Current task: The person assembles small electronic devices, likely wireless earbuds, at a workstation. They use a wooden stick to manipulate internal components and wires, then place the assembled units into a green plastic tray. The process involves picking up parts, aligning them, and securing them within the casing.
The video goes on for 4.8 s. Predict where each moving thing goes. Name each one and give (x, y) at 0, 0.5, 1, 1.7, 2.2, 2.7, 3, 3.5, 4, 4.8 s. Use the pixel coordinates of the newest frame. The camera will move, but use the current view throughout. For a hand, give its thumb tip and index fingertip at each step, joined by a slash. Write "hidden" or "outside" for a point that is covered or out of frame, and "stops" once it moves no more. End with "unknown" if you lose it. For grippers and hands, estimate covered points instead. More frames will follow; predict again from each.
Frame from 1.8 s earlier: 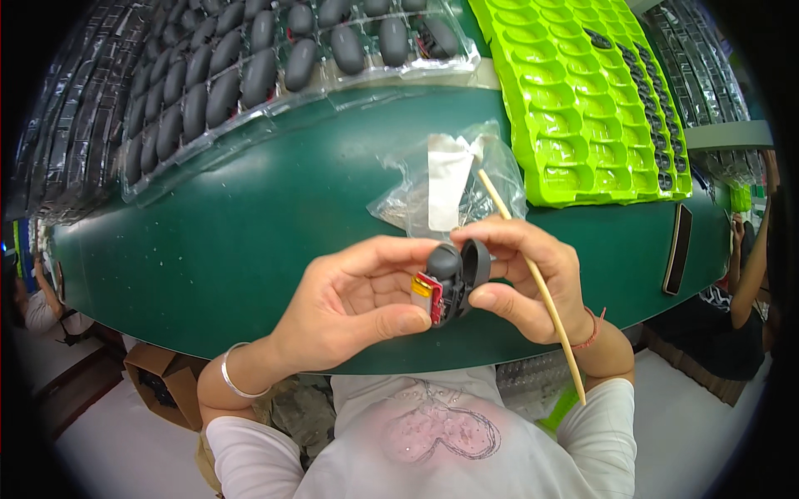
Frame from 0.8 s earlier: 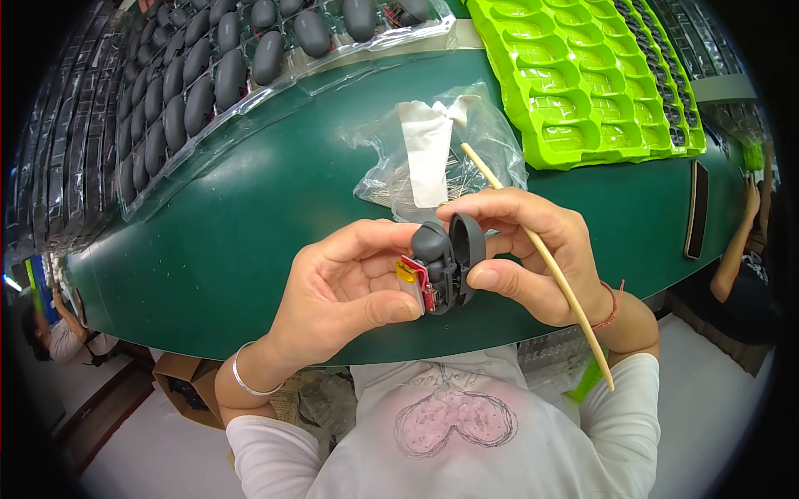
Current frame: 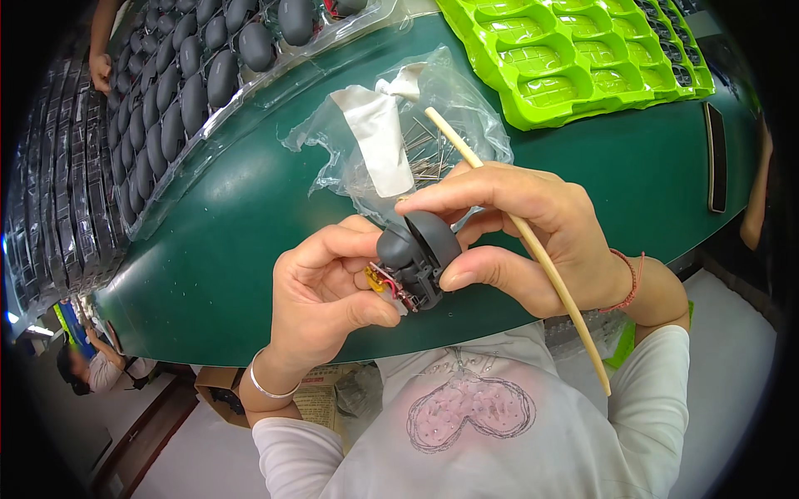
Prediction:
wooden stick: (534, 245) (525, 248) (512, 288) (472, 203) (544, 212) (537, 231) (531, 236) (527, 249) (559, 186) (518, 160)
earbud case body with battery: (401, 272) (406, 281) (411, 313) (367, 272) (361, 247) (395, 272) (398, 273) (396, 268) (392, 277) (395, 275)
dark oval case lid: (434, 241) (423, 251) (415, 290) (362, 244) (355, 219) (390, 244) (394, 245) (390, 242) (384, 249) (386, 243)
thin metal hinge pin: hidden hidden hidden hidden (445, 200) (431, 247) (428, 256) (423, 245) (423, 246) (430, 235)
left hand: (393, 327)/(388, 246) (412, 314)/(387, 255) (424, 327)/(382, 277) (404, 300)/(342, 236) (399, 276)/(343, 212) (429, 298)/(374, 232) (428, 302)/(379, 236) (427, 295)/(372, 232) (424, 302)/(364, 239) (426, 301)/(363, 235)
right hand: (445, 283)/(408, 207) (440, 296)/(408, 229) (434, 332)/(421, 263) (447, 182)/(451, 166) (457, 200)/(473, 182) (446, 260)/(458, 231) (442, 275)/(452, 245) (432, 252)/(442, 229) (540, 189)/(481, 161) (540, 130)/(498, 165)

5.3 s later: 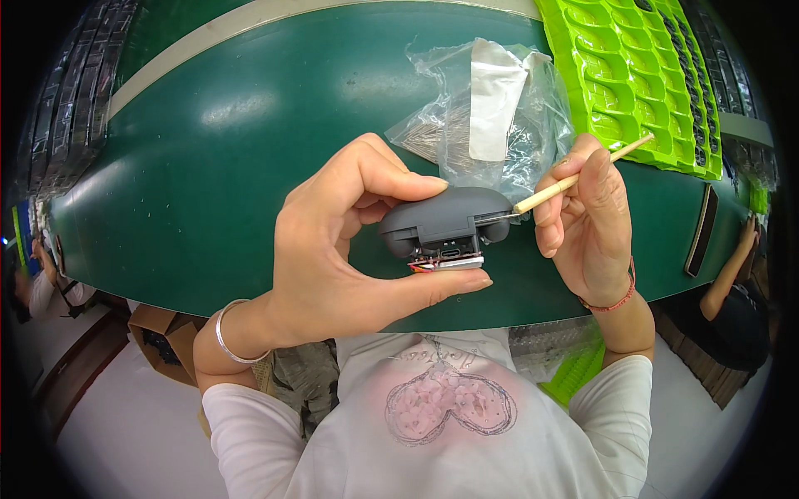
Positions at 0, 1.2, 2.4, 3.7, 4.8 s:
wooden stick: (584, 173) (584, 184) (586, 184) (608, 202) (547, 277)
earbud case body with battery: (446, 245) (456, 249) (457, 246) (449, 253) (475, 266)
dark oval case lid: (446, 210) (455, 212) (452, 213) (452, 219) (488, 239)
left hand: (460, 280)/(432, 191) (468, 276)/(441, 188) (467, 276)/(439, 190) (463, 286)/(443, 193) (482, 264)/(490, 231)
right hand: (608, 153)/(564, 170) (601, 155)/(571, 175) (604, 159)/(575, 177) (628, 186)/(591, 198) (471, 279)/(478, 221)

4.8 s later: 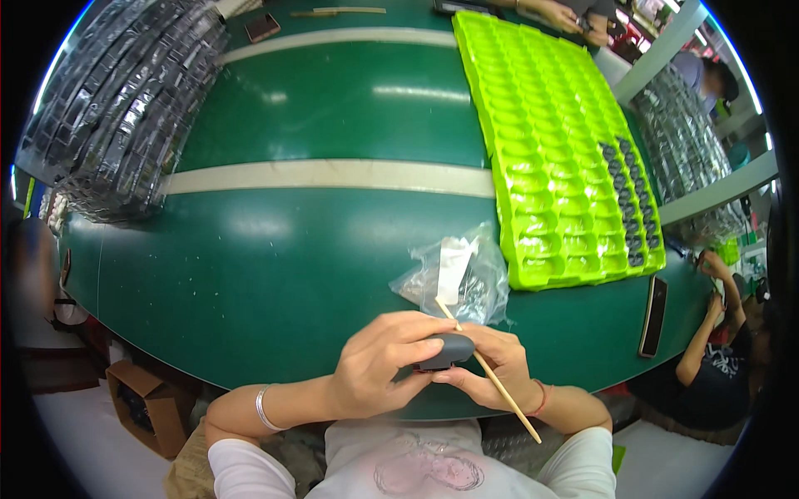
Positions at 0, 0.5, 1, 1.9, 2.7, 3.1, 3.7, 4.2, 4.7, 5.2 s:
wooden stick: (488, 371) (505, 364) (507, 363) (513, 355) (516, 341) (605, 313) (643, 290) (639, 293) (542, 303) (528, 348)
earbud case body with battery: (439, 364) (449, 362) (450, 361) (265, 230) (278, 250) stops
dark oval case lid: (446, 347) (450, 345) (448, 345) (255, 225) (266, 246) stops
dark oval case lid: (635, 259) (635, 259) (635, 259) (635, 259) (635, 259) (635, 259) (627, 256) (622, 248) (486, 271) (481, 295)
left hand: (445, 364)/(442, 338) (436, 358)/(433, 325) (438, 361)/(436, 320) (253, 230)/(244, 220) (477, 426)/(467, 414) (489, 407)/(474, 394) (488, 409)/(474, 394) (494, 408)/(483, 394) (457, 301)/(465, 261) (463, 323)/(464, 308)
right hand: (438, 375)/(442, 338) (451, 358)/(460, 339) (455, 356)/(468, 339) (479, 325)/(472, 314) (488, 310)/(477, 298) (597, 277)/(608, 272) (627, 273)/(639, 258) (623, 266)/(633, 249) (513, 287)/(519, 259) (495, 330)/(495, 262)

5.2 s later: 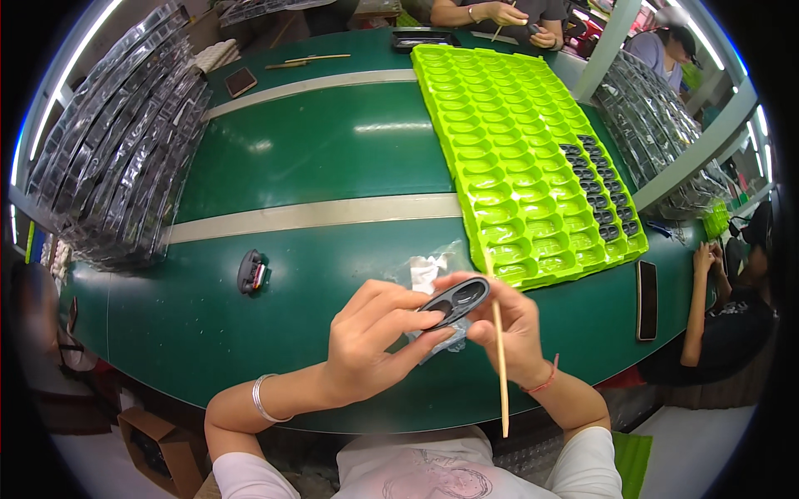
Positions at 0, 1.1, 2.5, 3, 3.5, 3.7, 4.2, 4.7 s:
dark oval case lid: (452, 304) (463, 304) (463, 309) (456, 321) stops
earbud case body with battery: hidden hidden (399, 247) (416, 304) (420, 307) (419, 307) (419, 308) (425, 305)
left hand: (439, 332)/(434, 316) (444, 326)/(454, 313) (388, 260)/(387, 218) (400, 319)/(397, 278) (411, 346)/(406, 292) (410, 348)/(405, 295) (409, 347)/(406, 298) (400, 337)/(412, 317)
right hand: (465, 332)/(459, 272) (463, 327)/(458, 286) (469, 325)/(456, 291) (461, 338)/(447, 302) stops

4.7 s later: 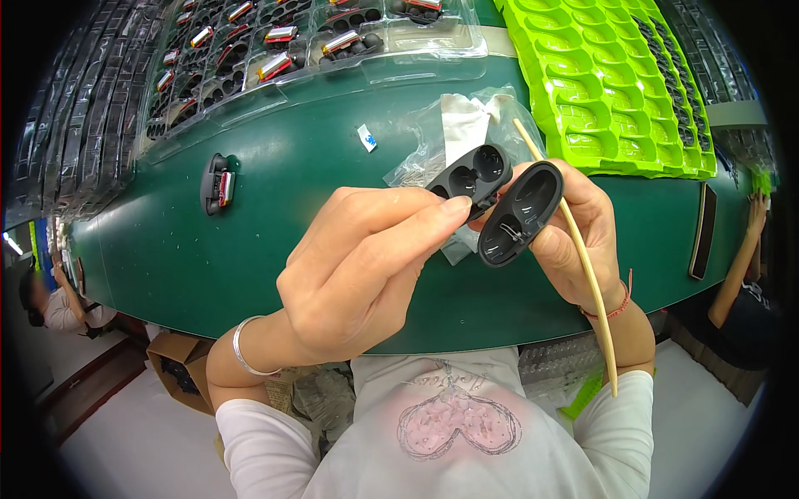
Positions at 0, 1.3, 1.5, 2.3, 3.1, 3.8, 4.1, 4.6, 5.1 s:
wooden stick: (583, 253) (599, 246) (598, 247) (572, 264) (569, 263) (550, 265) (553, 262) (545, 270) (536, 287)
dark oval case lid: (521, 213) (547, 211) (545, 212) (518, 258) (507, 223) (495, 222) (496, 222) (477, 232) (458, 260)
earbud case body with battery: (471, 178) (444, 215) (442, 209) (417, 201) (451, 213) (453, 236) (457, 241) (458, 259) (456, 288)
left hand: (426, 230)/(451, 203) (438, 258)/(428, 162) (439, 256)/(414, 145) (421, 230)/(396, 122) (450, 233)/(447, 163) (433, 293)/(450, 195) (443, 306)/(452, 210) (452, 297)/(458, 208) (461, 301)/(461, 240)
right hand: (532, 243)/(503, 177) (570, 244)/(528, 166) (562, 250)/(524, 171) (532, 302)/(498, 211) (522, 265)/(495, 183) (491, 269)/(485, 193) (495, 271)/(486, 193) (494, 274)/(470, 205) (477, 275)/(471, 237)

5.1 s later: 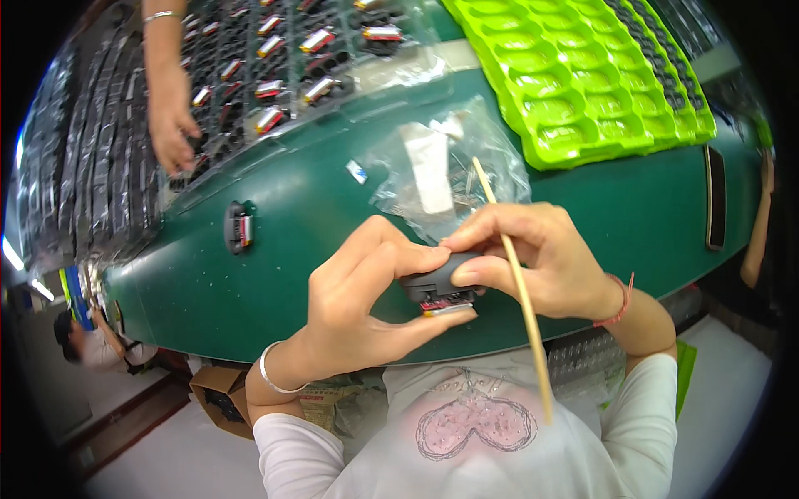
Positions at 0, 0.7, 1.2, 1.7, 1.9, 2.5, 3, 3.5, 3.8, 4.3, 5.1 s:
wooden stick: (521, 287) (553, 256) (701, 123) (711, 141) (694, 193) (663, 149) (506, 216) (520, 244) (570, 254) (562, 253) (562, 257)
dark oval case lid: (443, 271) (430, 242) (419, 260) (414, 244) (408, 235) (410, 243) (387, 224) (392, 211) (422, 240) (432, 252) (428, 254)
earbud case body with battery: (444, 297) (431, 267) (414, 288) (411, 272) (407, 263) (412, 271) (390, 254) (398, 238) (425, 269) (434, 283) (430, 288)
dark oval case lid: hidden (674, 100) (674, 100) (687, 88) (627, 129) (615, 92) (591, 107) stops
thin metal hinge pin: hidden hidden hidden hidden hidden hidden hidden hidden (484, 244) (467, 252) (466, 259)
left hand: (455, 308)/(440, 253) (442, 299)/(415, 234) (429, 315)/(402, 252) (428, 303)/(397, 236) (424, 297)/(389, 229) (427, 298)/(392, 236) (410, 287)/(366, 217) (422, 268)/(378, 207) (445, 300)/(403, 231) (451, 315)/(415, 247) (443, 316)/(402, 251)
right hand: (461, 283)/(453, 248) (498, 236)/(486, 196) (682, 94)/(684, 90) (687, 110)/(692, 96) (636, 155)/(646, 136) (633, 105)/(639, 95) (485, 208)/(486, 194) (473, 248)/(478, 237) (483, 263)/(493, 243) (479, 259)/(484, 241) (475, 262)/(488, 246)

